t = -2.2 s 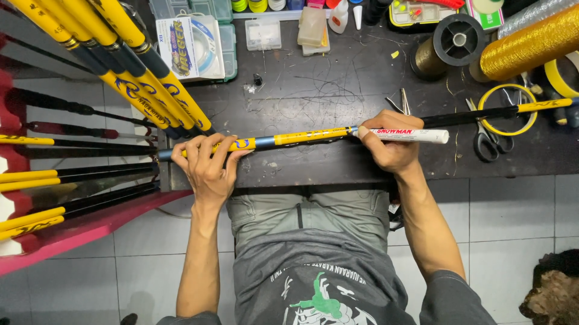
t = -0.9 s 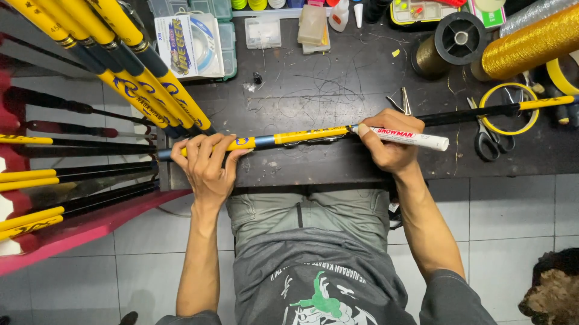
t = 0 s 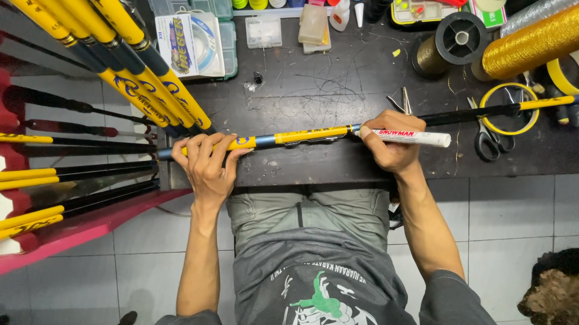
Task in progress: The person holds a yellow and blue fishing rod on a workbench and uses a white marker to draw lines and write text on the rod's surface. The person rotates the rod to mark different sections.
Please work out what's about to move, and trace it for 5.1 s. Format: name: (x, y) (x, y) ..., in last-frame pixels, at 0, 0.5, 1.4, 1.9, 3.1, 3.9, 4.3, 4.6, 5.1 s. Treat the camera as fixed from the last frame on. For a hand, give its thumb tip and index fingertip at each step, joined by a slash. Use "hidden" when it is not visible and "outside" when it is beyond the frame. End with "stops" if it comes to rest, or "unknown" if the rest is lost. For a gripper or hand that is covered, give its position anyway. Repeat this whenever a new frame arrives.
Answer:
yellow and blue fishing rod: (312, 135) (312, 134) (313, 135) (312, 136) (316, 138) (316, 151) (311, 163) (301, 168) (311, 166)
white Snowman marker: (403, 136) (404, 136) (405, 135) (403, 135) (421, 124) (429, 148) (461, 174) (490, 215) (527, 252)
left hand: (248, 148)/(236, 137) (247, 148)/(236, 137) (247, 150)/(237, 138) (247, 151)/(238, 138) (249, 153)/(240, 142) (248, 164)/(240, 152) (236, 174)/(227, 165) (222, 184)/(211, 174) (223, 202)/(216, 189)
right hand: (358, 126)/(364, 134) (358, 126)/(362, 133) (360, 124)/(364, 131) (358, 124)/(363, 131) (377, 116)/(372, 112) (395, 132)/(390, 115) (435, 155)/(429, 129) (480, 205)/(482, 177) (543, 256)/(534, 227)

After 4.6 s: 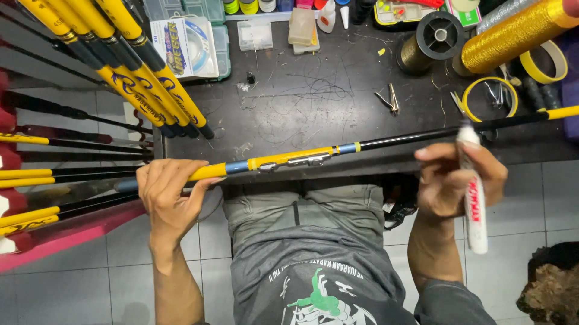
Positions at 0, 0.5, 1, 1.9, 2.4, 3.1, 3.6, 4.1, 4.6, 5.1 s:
yellow and blue fishing rod: (294, 158) (304, 153) (401, 137) (357, 51) (279, 65) (262, 85) (270, 58) (269, 54) (267, 40) (266, 41)
white Snowman marker: (473, 187) (509, 219) (379, 185) (417, 139) (425, 92) (421, 69) (421, 36) (426, 16) outside outside
left hand: (217, 175)/(206, 166) (218, 189)/(211, 178) (290, 184)/(296, 168) (334, 168)/(327, 138) (374, 258)/(365, 233) (380, 212)/(357, 178) (294, 112)/(257, 41) (267, 71)/(245, 59) (261, 61)/(240, 52) (260, 58)/(242, 49)
right hand: (464, 178)/(464, 152) (524, 219)/(515, 196) (343, 183)/(351, 149) (383, 117)/(388, 108) (371, 91)/(395, 64) (365, 80)/(387, 47) (358, 59)/(382, 18) (358, 44)/outside outside outside

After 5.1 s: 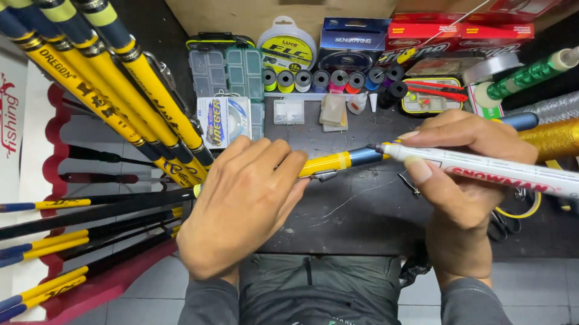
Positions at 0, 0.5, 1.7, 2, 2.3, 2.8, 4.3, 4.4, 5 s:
yellow and blue fishing rod: (314, 166) (319, 164) (323, 159) (326, 160) (330, 160) (337, 159) stops
white Snowman marker: (479, 169) (490, 179) (457, 186) (471, 185) (479, 184) (486, 187) stops
left hand: (307, 178)/(292, 174) (309, 174)/(297, 168) (314, 172)/(299, 168) (316, 173)/(303, 169) (321, 171)/(308, 169) (329, 168)/(315, 166) (334, 170)/(318, 169) stops
right hand: (410, 158)/(410, 140) (394, 159)/(396, 145) (385, 165)/(372, 152) (391, 171)/(383, 150) (391, 171)/(390, 155) (396, 159)/(395, 159) stops

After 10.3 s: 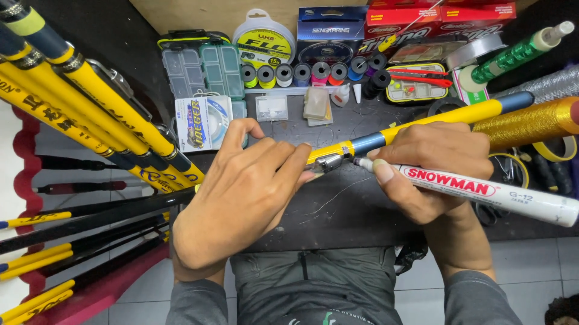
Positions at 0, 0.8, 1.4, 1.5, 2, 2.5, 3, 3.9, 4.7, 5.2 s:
white Snowman marker: (465, 186) (425, 151) (473, 176) (477, 185) (470, 189) (468, 189) (469, 190) (473, 188) (471, 185) (422, 150)
left hand: (316, 167)/(299, 160) (311, 171)/(310, 157) (307, 159)/(297, 161) (308, 160)/(298, 164) (314, 152)/(301, 160) (314, 154)/(302, 164) (315, 156)/(303, 161) (315, 159)/(303, 164) (320, 162)/(307, 159) (319, 159)/(316, 139)
right hand: (375, 159)/(374, 165) (370, 160)/(384, 131) (422, 155)/(401, 127) (413, 171)/(407, 136) (383, 158)/(379, 158) (383, 159)/(377, 159) (385, 156)/(377, 157) (389, 154)/(382, 164) (395, 157)/(384, 149) (371, 155)/(381, 117)

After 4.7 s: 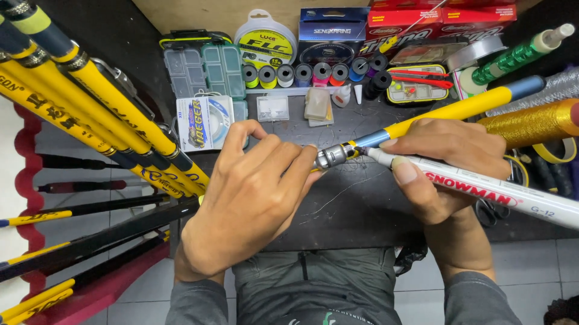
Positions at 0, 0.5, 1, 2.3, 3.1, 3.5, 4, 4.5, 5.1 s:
yellow and blue fishing rod: (322, 159) (324, 156) (307, 162) (315, 160) stops
white Snowman marker: (472, 185) (423, 150) (418, 154) (459, 196) (463, 192) stops
left hand: (322, 162)/(309, 159) (321, 159)/(318, 139) (289, 168)/(286, 169) (283, 150)/(289, 171) (290, 150)/(292, 172) (299, 151)/(290, 172) stops
right hand: (396, 157)/(385, 150) (372, 156)/(383, 117) (368, 160)/(379, 124) (374, 163)/(376, 164) (380, 158)/(379, 171) (383, 156)/(382, 166) (387, 156)/(385, 165) (385, 158)/(384, 171) (386, 157)/(384, 171)

